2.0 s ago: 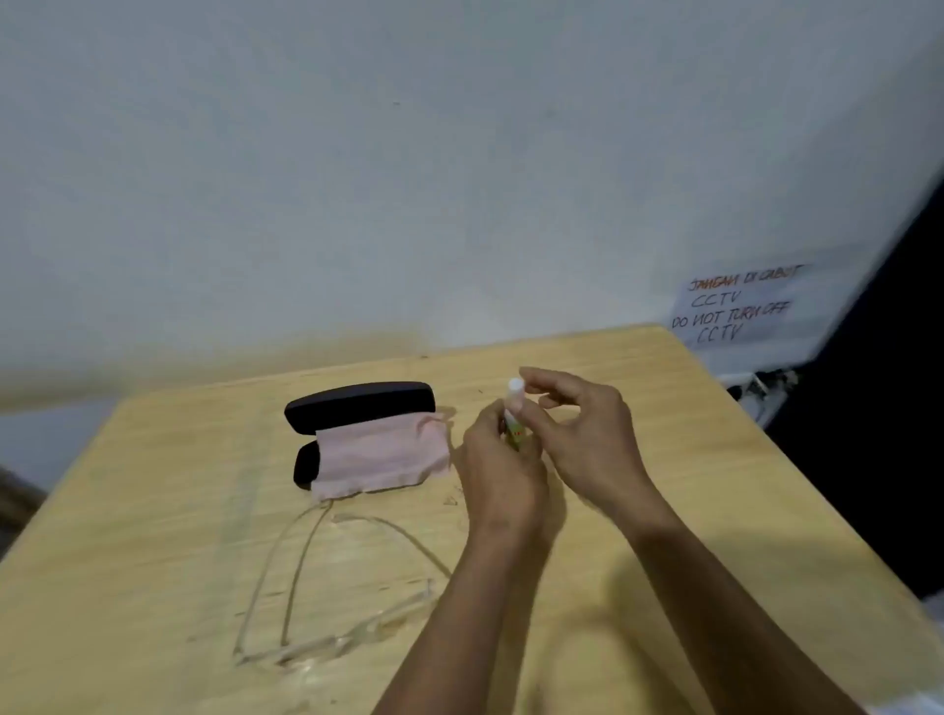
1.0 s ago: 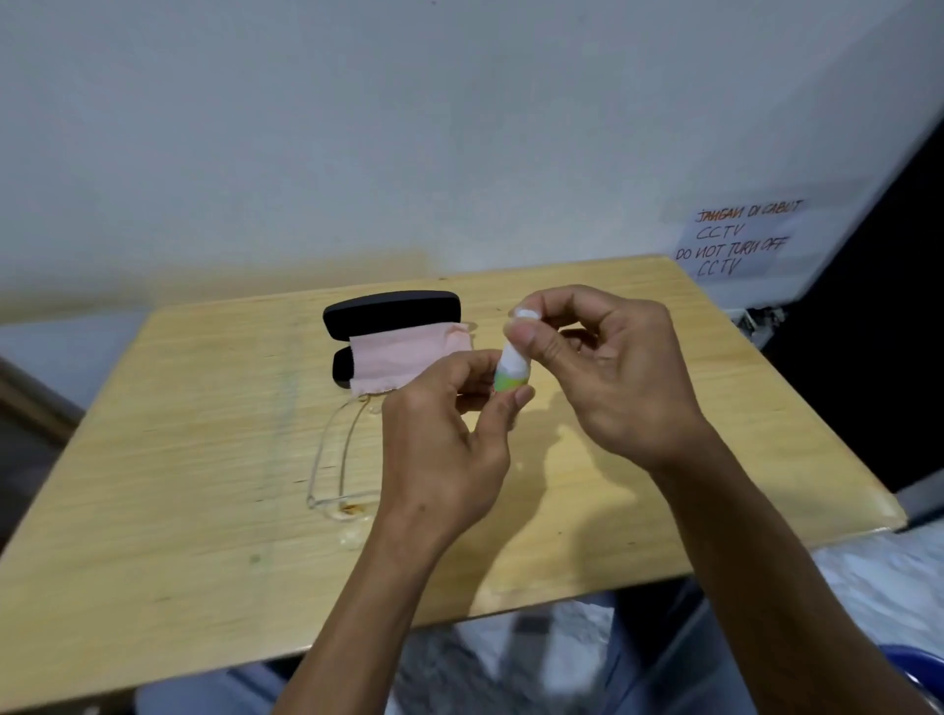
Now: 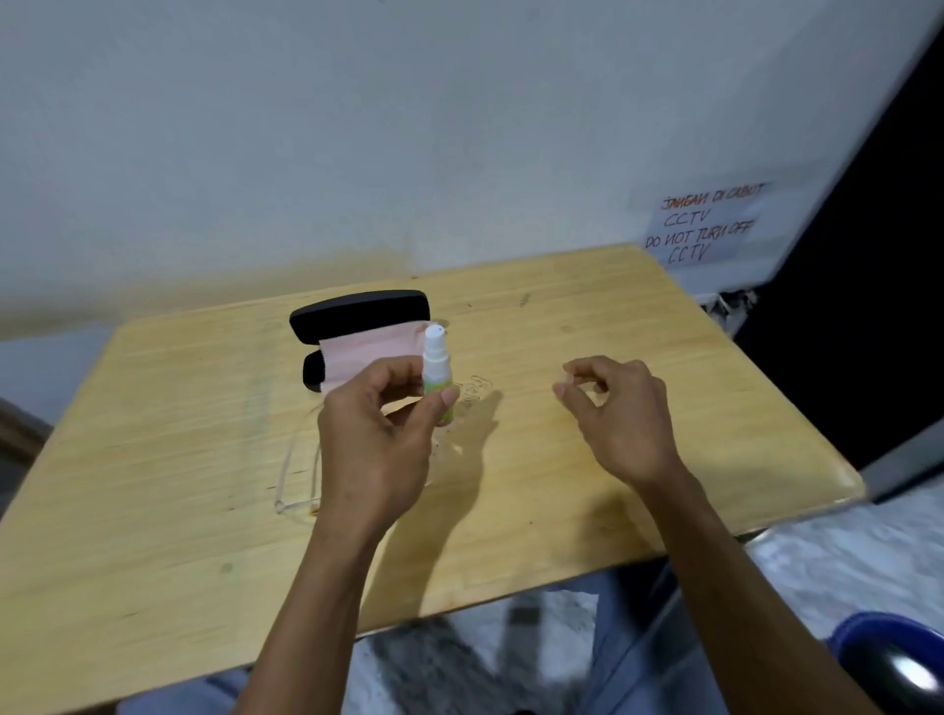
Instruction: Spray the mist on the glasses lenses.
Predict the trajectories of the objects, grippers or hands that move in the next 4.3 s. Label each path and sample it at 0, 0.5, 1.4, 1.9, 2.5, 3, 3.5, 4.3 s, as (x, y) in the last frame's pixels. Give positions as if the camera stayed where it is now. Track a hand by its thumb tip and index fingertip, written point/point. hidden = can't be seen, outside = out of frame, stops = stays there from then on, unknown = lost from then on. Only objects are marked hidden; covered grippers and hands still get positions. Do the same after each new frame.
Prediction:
small spray bottle with colorful label: (437, 376) (461, 373) (539, 379) (521, 403) (500, 400) (468, 407) (437, 364) (433, 375)
clear-framed glasses: (299, 494) (299, 494) (299, 494) (381, 475) (327, 411) (352, 432) (356, 384) (349, 363)
left hand: (448, 392)/(437, 372) (475, 387)/(461, 368) (385, 429)/(368, 408) (380, 488)/(378, 470) (308, 408)/(324, 416) (341, 427)/(355, 431) (341, 385)/(339, 393) (331, 363)/(327, 362)
right hand: (558, 382)/(564, 367) (549, 370)/(558, 347) (559, 327)/(546, 294) (534, 349)/(520, 321) (505, 333)/(477, 305) (463, 337)/(429, 326) (429, 366)/(413, 283) (405, 364)/(379, 292)

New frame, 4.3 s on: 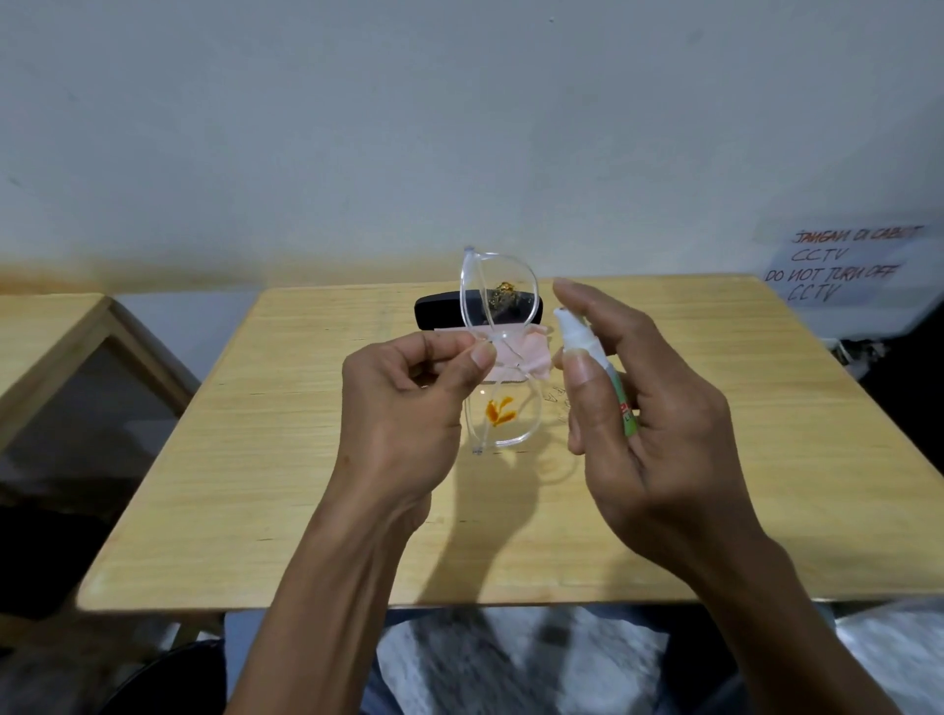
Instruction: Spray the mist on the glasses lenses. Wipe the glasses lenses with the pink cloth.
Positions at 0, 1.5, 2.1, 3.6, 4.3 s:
small spray bottle with colorful label: (602, 372) (586, 445) (609, 416) (667, 329) (647, 327)
clear-framed glasses: (500, 351) (475, 295) (444, 279) (439, 334) (408, 320)
left hand: (489, 348)/(486, 346) (471, 280)/(467, 309) (435, 278)/(432, 294) (427, 333)/(423, 338) (398, 321)/(395, 322)
right hand: (577, 357)/(562, 288) (556, 407)/(546, 349) (604, 354)/(585, 330) (675, 302)/(694, 274) (638, 304)/(653, 280)

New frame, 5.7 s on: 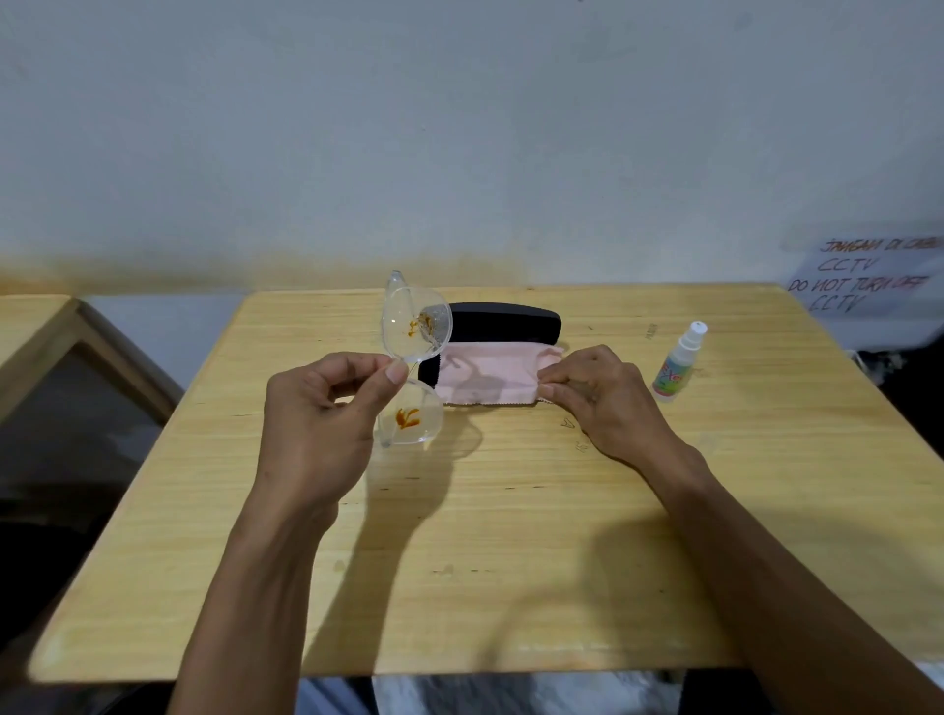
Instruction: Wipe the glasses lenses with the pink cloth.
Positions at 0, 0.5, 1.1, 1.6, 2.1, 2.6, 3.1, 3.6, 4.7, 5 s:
clear-framed glasses: (411, 364) (413, 362) (479, 389) (509, 439) (521, 439) (523, 440) (520, 441) (518, 437) (512, 417) (519, 420)
pink cleaning cloth: (493, 373) (533, 371) (574, 321) (532, 370) (534, 377) (528, 375) (533, 382) (528, 377) (553, 384) (552, 377)
left hand: (399, 362)/(398, 364) (399, 358)/(399, 363) (464, 381)/(464, 389) (507, 400)/(506, 420) (524, 402)/(526, 423) (528, 399)/(524, 425) (529, 397)/(527, 411) (524, 403)/(522, 421) (505, 405)/(508, 429) (516, 410)/(518, 434)
right hand: (546, 390)/(541, 379) (575, 313)/(568, 330) (612, 253)/(611, 276) (540, 339)/(521, 340) (530, 364)/(533, 341) (523, 361)/(527, 347) (517, 366)/(529, 350) (518, 361)/(527, 349) (534, 400)/(540, 373) (551, 356)/(555, 339)

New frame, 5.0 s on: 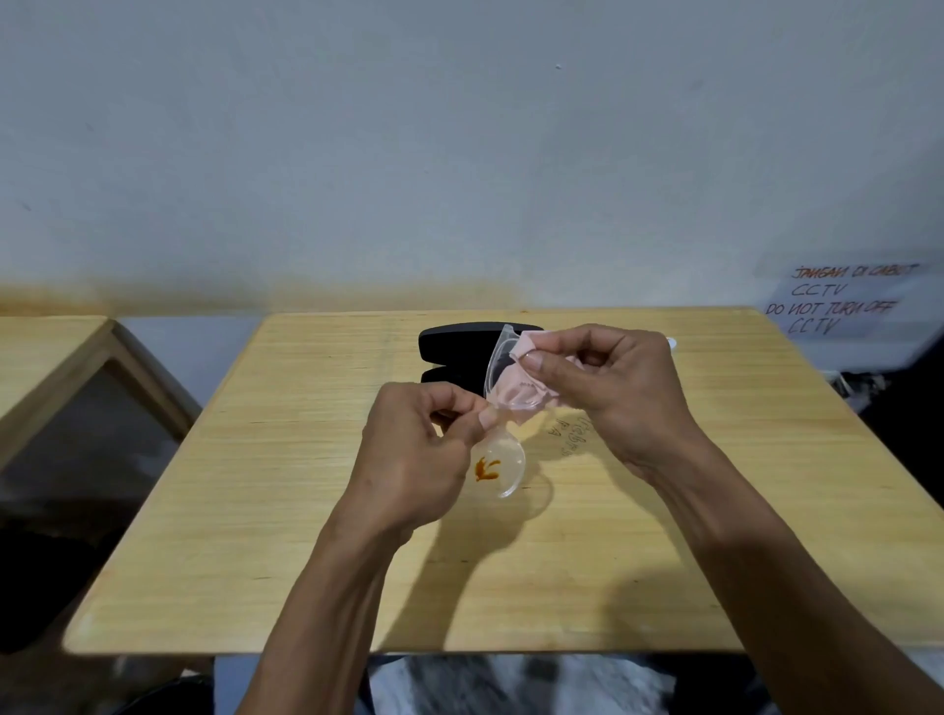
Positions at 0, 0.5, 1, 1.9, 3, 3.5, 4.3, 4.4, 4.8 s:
clear-framed glasses: (500, 416) (497, 427) (481, 419) (490, 419) (490, 416) (462, 385) (484, 356) stops
pink cleaning cloth: (528, 379) (496, 374) (486, 365) (493, 360) (506, 361) (554, 379) (494, 395) (495, 394) (490, 407)
left hand: (498, 408)/(499, 428) (493, 413)/(486, 436) (473, 401)/(477, 415) (482, 399)/(487, 415) (482, 403)/(487, 418) (451, 381)/(452, 390) (480, 363)/(478, 371) (480, 363)/(481, 370) (483, 359)/(481, 379)
right hand: (528, 361)/(531, 346) (495, 352)/(504, 338) (471, 377)/(481, 359) (475, 357)/(485, 341) (490, 361)/(500, 345) (581, 344)/(573, 344) (498, 384)/(501, 387) (495, 387)/(495, 391) (484, 392)/(491, 387)

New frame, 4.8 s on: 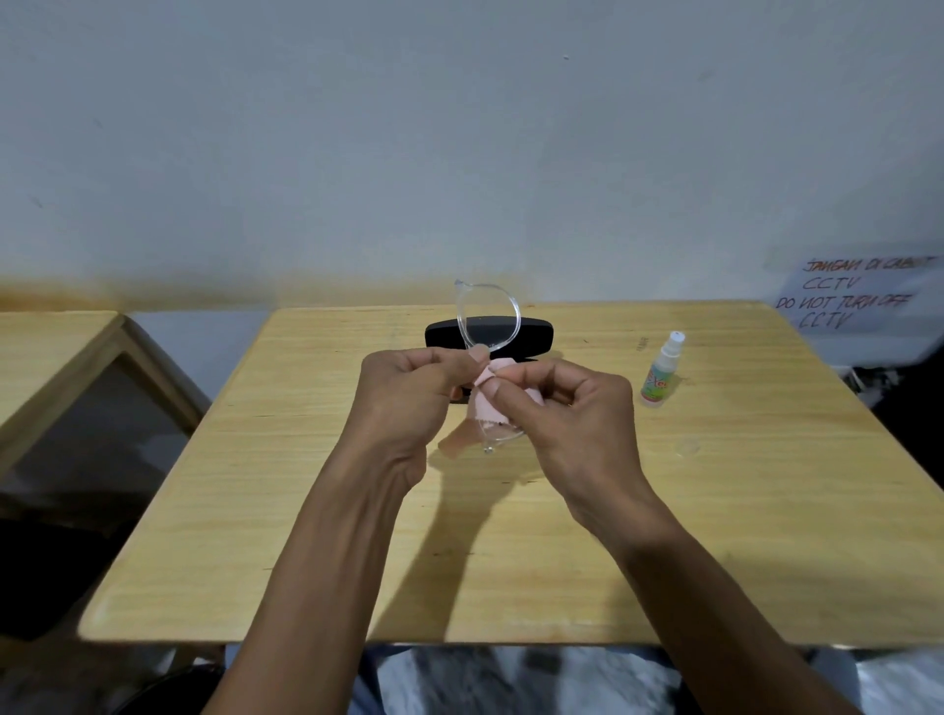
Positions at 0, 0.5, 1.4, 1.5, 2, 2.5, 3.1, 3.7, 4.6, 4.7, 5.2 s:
clear-framed glasses: (488, 354) (476, 351) (491, 348) (490, 347) (483, 347) (480, 349) (494, 347) (469, 349) (480, 359) (481, 363) (490, 368)
pink cleaning cloth: (497, 400) (488, 400) (517, 386) (515, 385) (505, 390) (521, 403) (521, 392) (521, 397) (524, 410) (530, 413) (526, 384)
left hand: (490, 352)/(488, 371) (477, 350)/(474, 365) (490, 341)/(488, 367) (487, 344)/(486, 367) (479, 343)/(478, 370) (472, 333)/(473, 370) (489, 337)/(490, 367) (467, 335)/(467, 363) (474, 346)/(475, 375) (476, 349)/(477, 379) (477, 352)/(479, 390)
right hand: (491, 385)/(498, 380) (470, 410)/(482, 384) (508, 379)/(518, 363) (501, 380)/(517, 364) (480, 399)/(508, 375) (517, 408)/(516, 390) (502, 373)/(508, 355) (511, 398)/(513, 384) (504, 420)/(514, 396) (515, 420)/(522, 400) (525, 364)/(537, 353)

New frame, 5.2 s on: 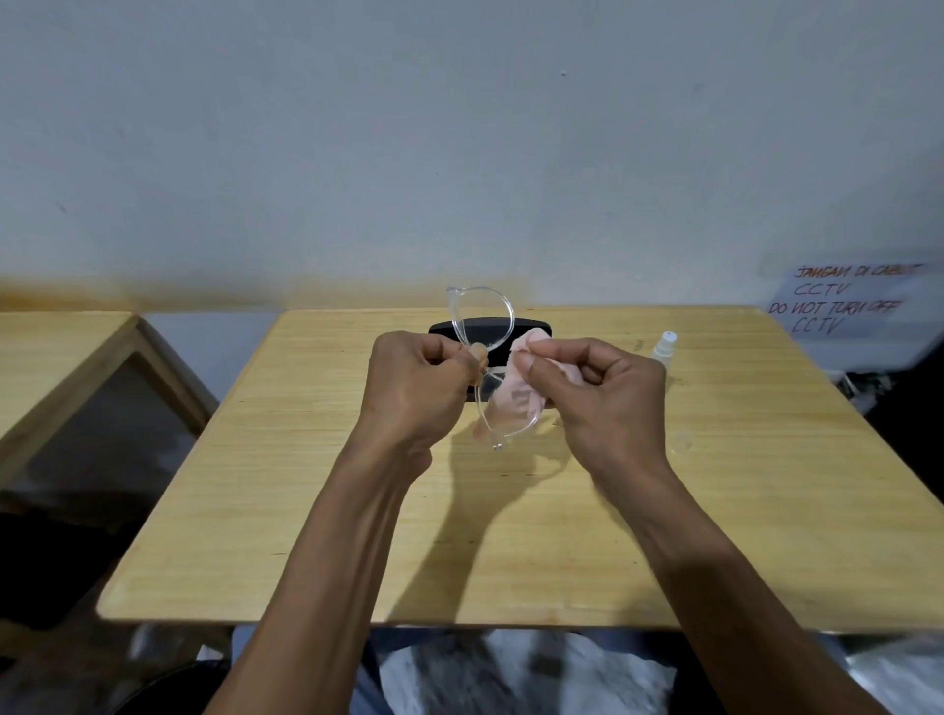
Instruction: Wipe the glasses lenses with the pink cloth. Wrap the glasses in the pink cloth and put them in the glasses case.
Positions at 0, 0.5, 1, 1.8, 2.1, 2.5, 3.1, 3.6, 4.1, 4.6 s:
clear-framed glasses: (490, 360) (465, 384) (359, 463) (315, 467) stops
pink cleaning cloth: (524, 377) (576, 383) (584, 416) (548, 438) (560, 454) (563, 466) (554, 475) (547, 446) (544, 427) (537, 412)
left hand: (478, 348)/(480, 382) (456, 358)/(453, 403) (363, 423)/(360, 429) (406, 408)/(399, 398) (548, 436)/(529, 411) (544, 434)/(542, 416) (492, 410)/(498, 425) (525, 399)/(510, 361) (476, 367)/(469, 378) (455, 342)/(455, 380)
right hand: (523, 358)/(534, 348) (587, 351)/(600, 340) (602, 380)/(614, 368) (573, 394)/(568, 391) (571, 399)/(557, 418) (573, 406)/(546, 439) (563, 413)/(544, 434) (544, 354)/(542, 396) (599, 414)/(601, 406) (620, 382)/(616, 377)

